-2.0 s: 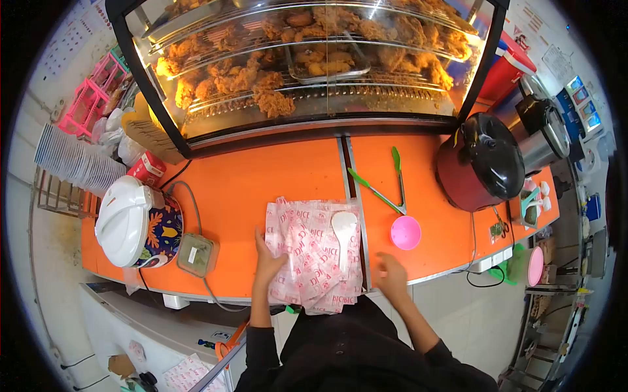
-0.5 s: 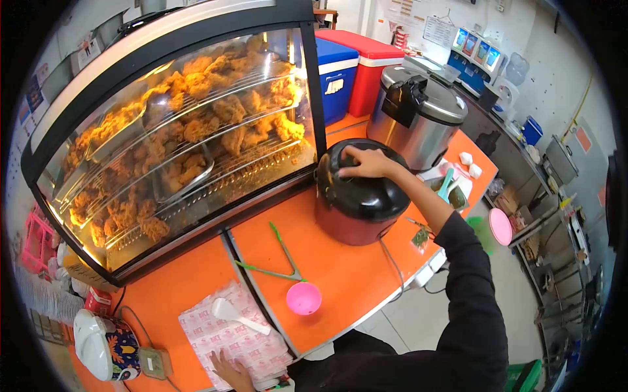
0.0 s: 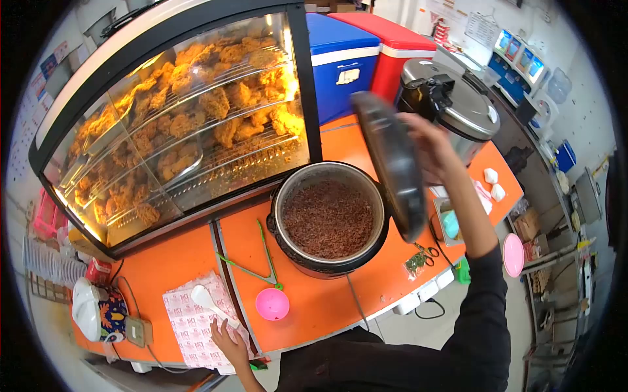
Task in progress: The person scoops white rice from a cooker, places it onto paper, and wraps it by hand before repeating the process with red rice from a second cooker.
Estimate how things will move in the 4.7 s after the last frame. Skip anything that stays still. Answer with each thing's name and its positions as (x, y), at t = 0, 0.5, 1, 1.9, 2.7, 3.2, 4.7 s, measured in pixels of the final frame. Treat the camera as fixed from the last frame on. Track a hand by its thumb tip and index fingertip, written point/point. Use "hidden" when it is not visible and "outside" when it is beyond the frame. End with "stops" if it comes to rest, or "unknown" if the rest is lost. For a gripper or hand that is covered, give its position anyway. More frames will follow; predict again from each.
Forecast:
black hinged lid of the red rice cooker: (391, 165) (435, 163) stops
white rice paddle: (211, 304) (206, 303) (235, 285) (244, 288) stops
small pink bowl: (272, 304) (272, 304) (272, 304) (272, 304) (272, 304) (272, 304) (319, 200)
power plug with grey cord: hidden hidden hidden (410, 318) (410, 314) (393, 337) hidden
left hand: (235, 332)/(226, 322) (224, 315)/(210, 317) (233, 306)/(228, 300) (412, 330)/(411, 310) (415, 333)/(414, 309) (391, 342)/(392, 329) (310, 273)/(268, 226)
right hand: (408, 120)/(394, 119) (504, 184)/(503, 175) (326, 330)/(327, 326) (404, 314)/(410, 309) (408, 317)/(412, 316) (393, 337)/(389, 340) (327, 205)/(314, 185)

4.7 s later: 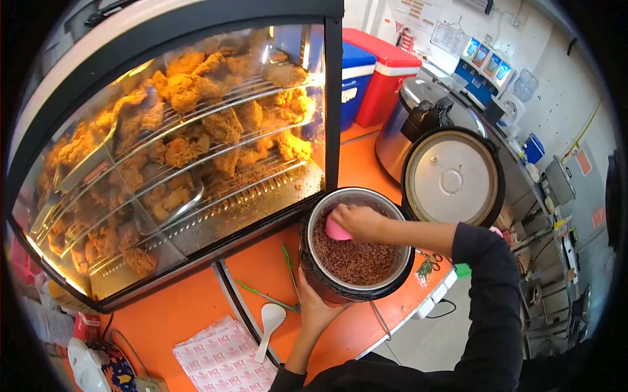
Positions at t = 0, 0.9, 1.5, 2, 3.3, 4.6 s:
white rice paddle: (269, 327) (269, 327) (269, 327) (269, 327) (383, 240) (374, 228)
small pink bowl: (339, 226) (341, 265) (359, 262) (397, 229) (361, 246) (371, 230)
round portion of red rice: hidden hidden (357, 265) (398, 222) (367, 249) (375, 233)
left hand: (356, 302)/(303, 263) (356, 303)/(302, 262) (349, 313)/(297, 275) (379, 227)/(403, 216) (355, 223)/(367, 226) (370, 213)/(374, 208)
right hand: (354, 232)/(340, 214) (352, 276)/(348, 259) (367, 260)/(370, 261) (425, 243)/(406, 248) (399, 252)/(400, 264) (397, 237)/(396, 251)

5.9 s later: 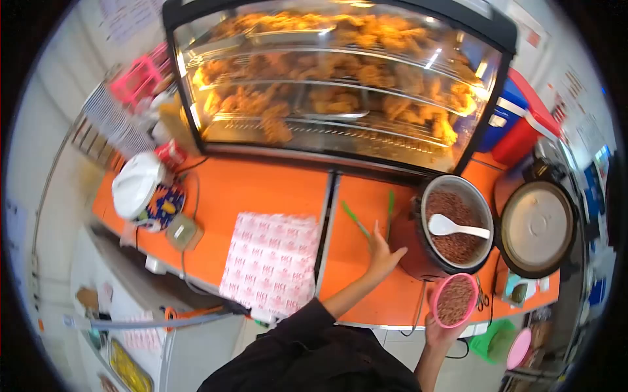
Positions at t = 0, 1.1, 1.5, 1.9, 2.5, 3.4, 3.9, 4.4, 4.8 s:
small pink bowl: (454, 300) (354, 276) stops
round portion of red rice: (454, 300) (264, 256) (264, 256) (263, 267) (268, 256) hidden hidden hidden hidden
left hand: (405, 247)/(371, 222) (237, 291)/(240, 283) (243, 305)/(245, 297) (228, 289)/(225, 281) (267, 291)/(263, 271) (261, 288)/(249, 270) (246, 273)/(247, 270) (256, 264)/(265, 255) (259, 279)/(250, 256)
right hand: (472, 301)/(456, 279) (332, 281)/(346, 267) (265, 293)/(265, 287) (295, 309)/(291, 300) (275, 240)/(274, 227) (262, 287)/(256, 270) (282, 277)/(286, 268) (282, 263)/(281, 256) (268, 278)/(279, 257)

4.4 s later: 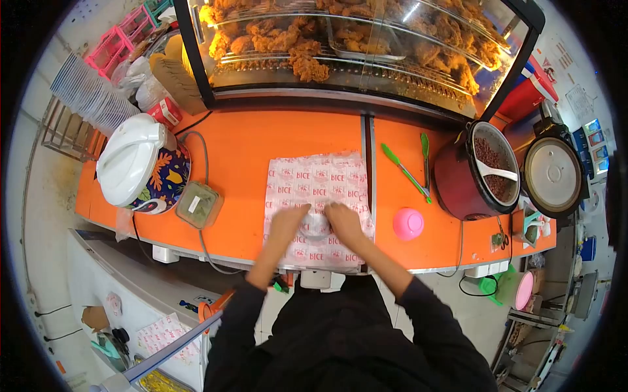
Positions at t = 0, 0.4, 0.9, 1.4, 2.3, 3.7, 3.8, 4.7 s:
small pink bowl: (408, 223) (408, 223) (408, 223) (436, 229) (489, 174) (486, 159) (483, 148) (504, 171)
pink-printed rice wrapping paper: (315, 225) (311, 224) (381, 247) (440, 243) stops
round portion of red rice: hidden hidden hidden hidden hidden (486, 160) (488, 161) (506, 169)
left hand: (301, 224)/(310, 212) (307, 241)/(294, 216) (390, 238)/(376, 217) (440, 243)/(438, 207) (479, 212)/(462, 164) (482, 207)/(455, 154) (484, 201)/(459, 147) (507, 170)/(492, 145)
right hand: (330, 218)/(328, 211) (320, 238)/(330, 211) (398, 245)/(402, 230) (464, 242)/(472, 223) (495, 188)/(499, 172) (492, 157)/(492, 163) (487, 154)/(488, 157) (517, 172)/(509, 176)

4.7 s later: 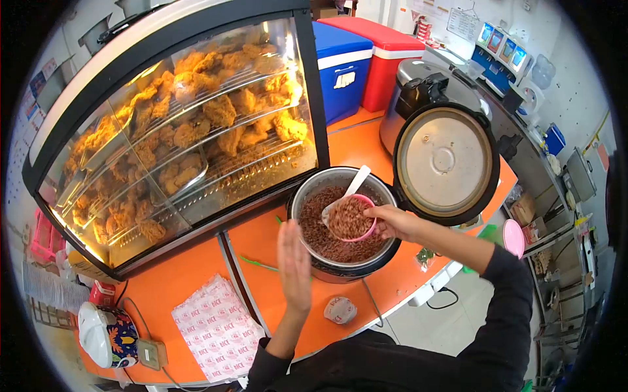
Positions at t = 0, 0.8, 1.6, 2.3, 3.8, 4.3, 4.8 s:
white rice paddle: (348, 192) (352, 212) (355, 196) (363, 175) (358, 203) (329, 236) (329, 236)
small pink bowl: (352, 219) (330, 206) (337, 200) (344, 186) (267, 218) (251, 334) (210, 337)
round portion of red rice: (349, 219) (324, 202) (333, 205) (339, 190) (268, 214) (253, 331) (230, 334)
left hand: (307, 255)/(290, 226) (300, 194)/(333, 186) (318, 179)/(345, 185) (323, 171)/(351, 174) (249, 252)/(262, 207) (264, 355)/(214, 337) (228, 368)/(196, 357)
right hand: (365, 212)/(361, 221) (354, 206)/(360, 204) (372, 206)/(384, 216) (385, 177)/(397, 190) (373, 202)/(382, 197) (244, 341)/(235, 333) (210, 348)/(197, 333)

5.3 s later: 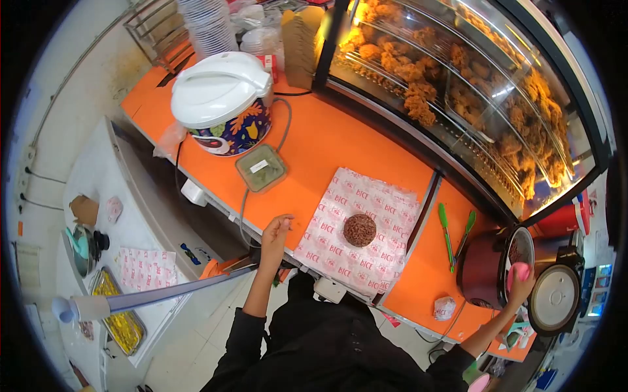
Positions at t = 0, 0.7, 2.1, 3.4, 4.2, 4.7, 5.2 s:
pink-printed rice wrapping paper: (358, 231) (358, 231) (361, 232) (356, 235) (352, 250) stops
left hand: (287, 221)/(290, 228) (260, 179)/(241, 164) (325, 264)/(327, 251) (362, 274)/(361, 246) (331, 254)/(337, 242) (351, 230)/(362, 221) (343, 252)/(348, 232)
right hand: (518, 266)/(533, 262) (411, 288)/(416, 274) (353, 275)/(357, 263) (367, 216)/(371, 203) (361, 271)/(376, 254) (378, 244)/(385, 232) (370, 260)/(377, 244)

